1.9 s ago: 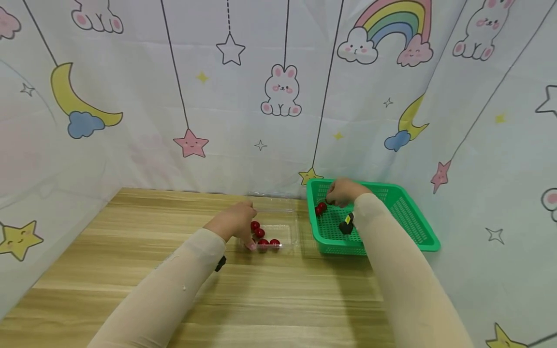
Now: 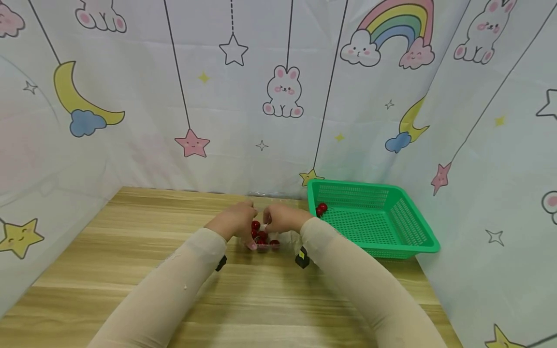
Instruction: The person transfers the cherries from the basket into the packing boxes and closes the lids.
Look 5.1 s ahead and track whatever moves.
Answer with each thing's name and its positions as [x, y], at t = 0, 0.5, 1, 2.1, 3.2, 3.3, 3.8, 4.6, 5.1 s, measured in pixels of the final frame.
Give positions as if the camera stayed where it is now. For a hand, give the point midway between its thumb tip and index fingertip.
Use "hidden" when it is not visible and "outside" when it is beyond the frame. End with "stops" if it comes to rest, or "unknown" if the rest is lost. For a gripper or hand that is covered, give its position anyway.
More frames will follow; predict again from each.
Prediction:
red cherry: [323, 207] [323, 207] [323, 207] [324, 206] [284, 202] [278, 207] [268, 223] [265, 227] [265, 227]
right hand: [261, 227] [290, 196] [317, 195] [318, 211] [278, 203] [272, 209] [264, 225] [262, 221] [283, 198]

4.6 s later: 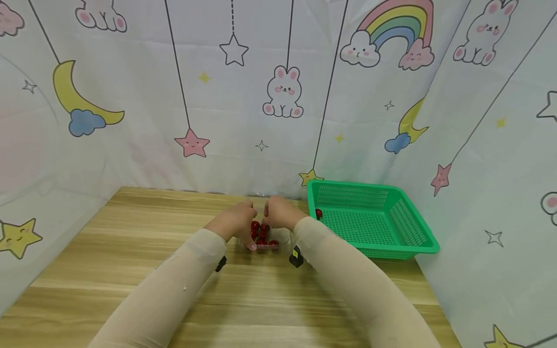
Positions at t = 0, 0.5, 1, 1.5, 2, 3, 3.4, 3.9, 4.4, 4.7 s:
red cherry: [319, 214] [319, 214] [319, 214] [319, 214] [319, 212] [321, 195] [299, 192] [273, 222] [271, 231] [269, 232]
right hand: [261, 222] [283, 198] [315, 197] [310, 204] [309, 211] [318, 192] [292, 191] [268, 223] [266, 232] [266, 234]

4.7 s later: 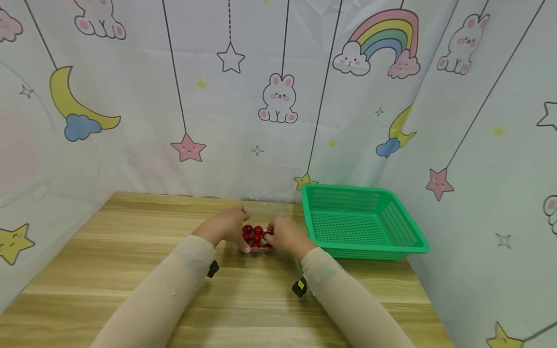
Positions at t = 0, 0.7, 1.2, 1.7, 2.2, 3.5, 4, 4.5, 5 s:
left hand: [247, 231] [245, 229] [233, 217] [234, 217] [233, 216] [228, 199] [226, 215] stops
right hand: [262, 237] [269, 214] [278, 209] [279, 213] stops

